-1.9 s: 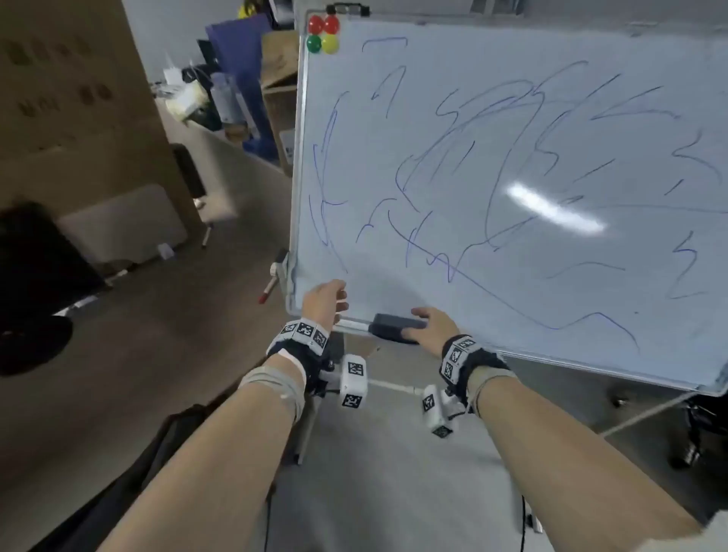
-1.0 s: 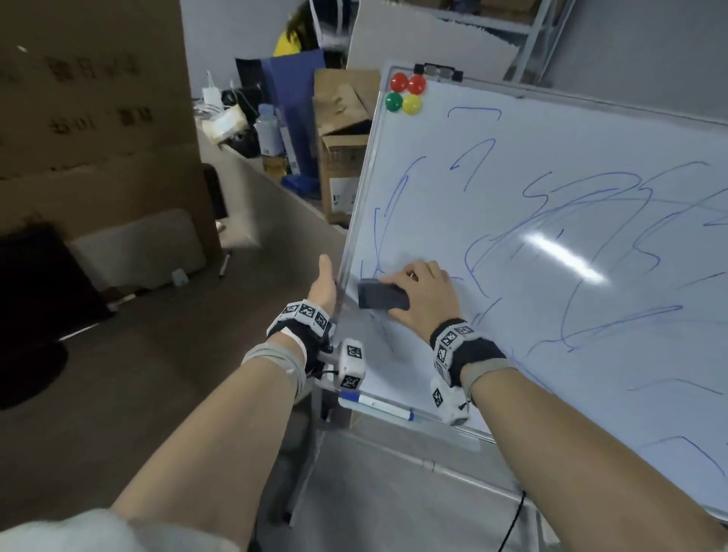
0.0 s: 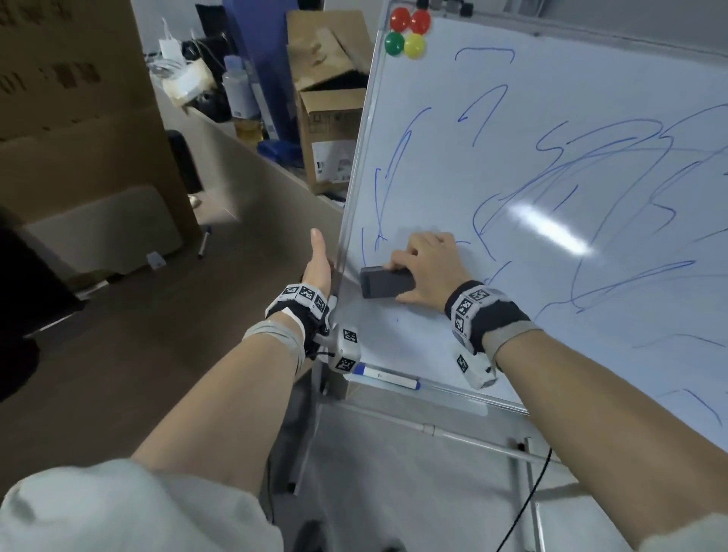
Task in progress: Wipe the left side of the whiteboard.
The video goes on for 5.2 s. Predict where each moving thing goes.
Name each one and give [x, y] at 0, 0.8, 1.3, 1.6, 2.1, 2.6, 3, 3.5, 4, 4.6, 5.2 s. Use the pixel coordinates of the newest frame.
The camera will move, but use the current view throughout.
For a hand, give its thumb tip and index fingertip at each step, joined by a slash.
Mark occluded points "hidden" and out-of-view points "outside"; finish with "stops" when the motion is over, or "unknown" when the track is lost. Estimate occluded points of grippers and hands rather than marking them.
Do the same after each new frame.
dark grey board eraser: [388, 282] [383, 217] [391, 190] [361, 261] [370, 202] [375, 154] [416, 131] [454, 98] [483, 55] [489, 43] [473, 189]
left hand: [316, 225]/[335, 263] [306, 182]/[351, 224] [303, 175]/[345, 226] [307, 181]/[353, 228] [318, 121]/[362, 170] [316, 112]/[352, 172] [361, 103]/[360, 132] [353, 116]/[358, 140] [363, 118]/[366, 142] [352, 121]/[354, 144] [347, 170]/[347, 189]
right hand: [398, 301]/[396, 272] [386, 242]/[395, 211] [390, 213]/[403, 181] [371, 279]/[367, 249] [372, 216]/[376, 187] [376, 175]/[391, 143] [413, 155]/[440, 125] [447, 123]/[476, 93] [475, 80]/[507, 54] [486, 75]/[516, 31] [472, 208]/[492, 170]

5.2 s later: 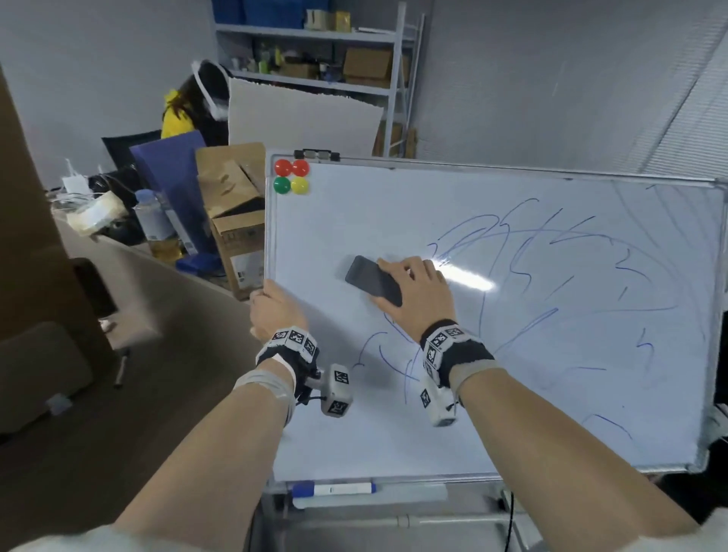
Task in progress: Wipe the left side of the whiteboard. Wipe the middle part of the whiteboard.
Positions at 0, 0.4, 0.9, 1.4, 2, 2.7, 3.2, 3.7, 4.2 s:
dark grey board eraser: [374, 281] [425, 238] [415, 269] [352, 371] [362, 361] [398, 347] [411, 389] [457, 400] [480, 427]
left hand: [264, 282]/[267, 296] [264, 300]/[261, 310] [292, 364]/[256, 370] [309, 419]/[270, 403] [300, 370]/[259, 371] [317, 396]/[278, 397] [342, 427]/[309, 442] [385, 440]/[351, 445] [399, 427]/[363, 441]
right hand: [377, 296]/[385, 264] [424, 257]/[443, 232] [419, 284]/[425, 254] [363, 384]/[357, 353] [370, 379]/[366, 349] [406, 364]/[405, 332] [424, 403]/[412, 375] [468, 414]/[457, 386] [491, 442]/[478, 412]

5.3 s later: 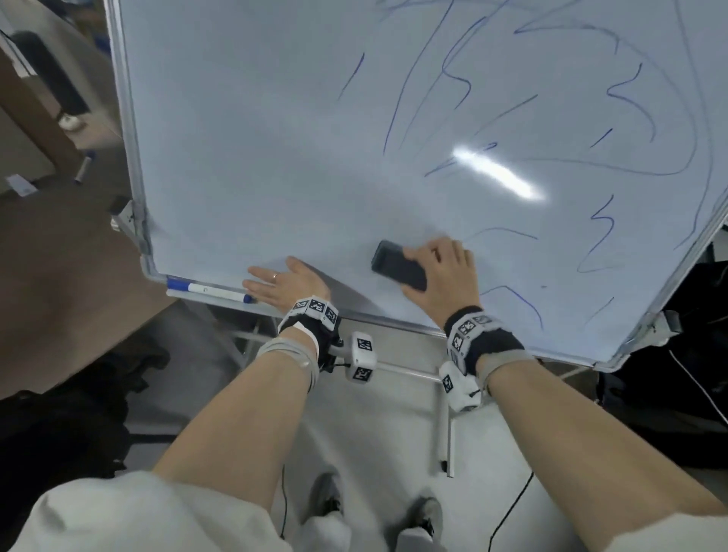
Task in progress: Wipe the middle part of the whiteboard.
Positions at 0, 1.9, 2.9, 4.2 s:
dark grey board eraser: [399, 265] [497, 292] [533, 344] [609, 310]
left hand: [287, 260]/[252, 275] [405, 325]/[406, 324] [441, 320]/[450, 325] [508, 310]/[474, 317]
right hand: [406, 288]/[413, 255] [502, 310]/[508, 280] [541, 362]/[541, 332] [612, 331]/[620, 300]

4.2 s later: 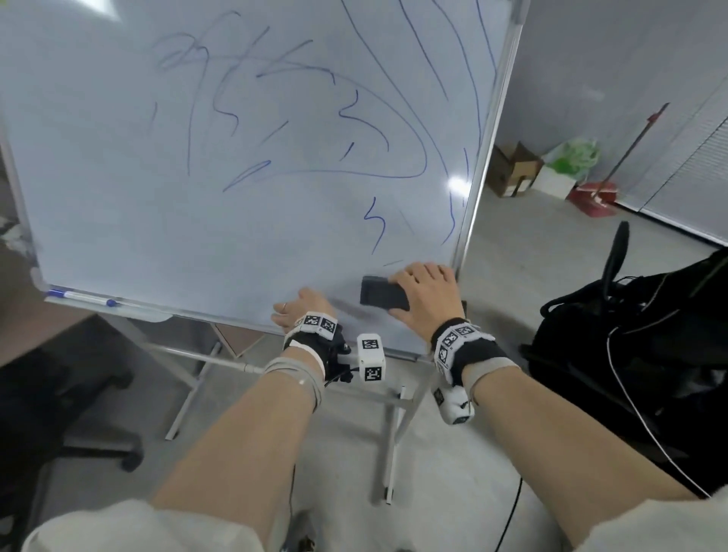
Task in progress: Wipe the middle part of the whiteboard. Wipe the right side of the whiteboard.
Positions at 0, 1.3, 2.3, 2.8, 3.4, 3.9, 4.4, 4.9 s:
dark grey board eraser: [386, 294] [372, 244] [399, 195] [447, 211] [462, 144] [475, 152] [283, 168] [201, 188]
left hand: [299, 296]/[282, 306] [292, 221]/[234, 235] [304, 194]/[254, 205] [300, 194]/[255, 205] [287, 179]/[257, 202] [291, 184]/[261, 199] [188, 205]/[167, 221] [151, 217]/[132, 231]
right hand: [390, 314]/[395, 284] [371, 265]/[387, 244] [390, 214]/[419, 199] [427, 219]/[462, 230] [434, 153]/[475, 159] [451, 160]/[491, 166] [275, 187]/[301, 173] [205, 207]/[218, 181]

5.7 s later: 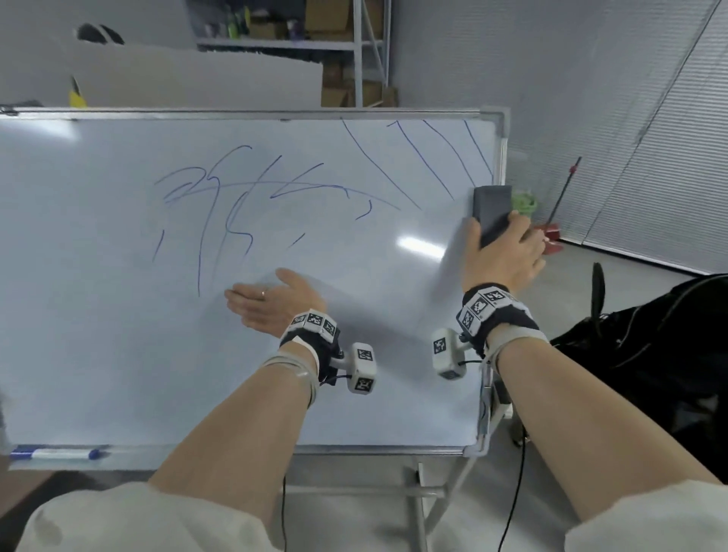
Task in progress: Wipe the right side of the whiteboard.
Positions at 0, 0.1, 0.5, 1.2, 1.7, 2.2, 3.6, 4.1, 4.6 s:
dark grey board eraser: [493, 213] [491, 200] [490, 168] [414, 147] [476, 124] [467, 124] [398, 125] [369, 127] [399, 119]
left hand: [278, 272]/[235, 289] [273, 267]/[232, 290] [284, 236]/[241, 259] [297, 224]/[249, 244] [298, 221]/[254, 242] [288, 223]/[259, 240] [218, 277]/[191, 303] [224, 282]/[193, 303] [229, 278]/[202, 299]
right hand: [474, 222]/[509, 220] [474, 210]/[508, 210] [473, 178]/[506, 181] [407, 163]/[436, 150] [460, 141]/[497, 127] [450, 141]/[483, 132] [387, 146]/[412, 125] [364, 151]/[381, 126] [394, 144]/[413, 118]

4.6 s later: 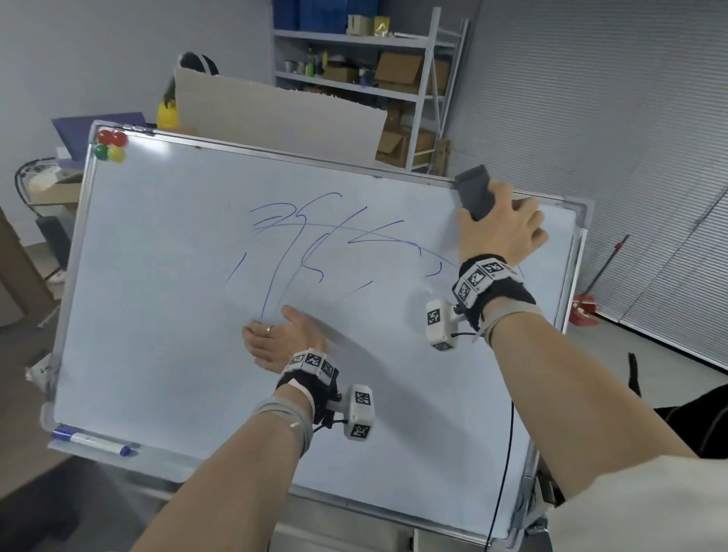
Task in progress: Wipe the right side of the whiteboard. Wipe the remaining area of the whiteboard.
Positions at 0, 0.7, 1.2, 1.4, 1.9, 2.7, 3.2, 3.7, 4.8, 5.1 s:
dark grey board eraser: [475, 192] [486, 216] [430, 248] [391, 244] [433, 236] [335, 257] [352, 274] [329, 258] [277, 264] [237, 250]
left hand: [283, 309]/[253, 324] [287, 314]/[251, 328] [273, 315]/[242, 326] [261, 314]/[238, 327] [257, 320]/[232, 331] [238, 324]/[216, 338] [221, 332]/[204, 345] [200, 340]/[186, 355] [184, 323]/[156, 339] [160, 320]/[149, 336]
right hand: [466, 213]/[490, 194] [473, 230]/[503, 216] [414, 262]/[442, 243] [380, 261]/[404, 238] [419, 248]/[447, 232] [332, 277]/[347, 246] [348, 290]/[365, 262] [327, 277]/[341, 246] [277, 282]/[286, 252] [240, 268]/[245, 236]

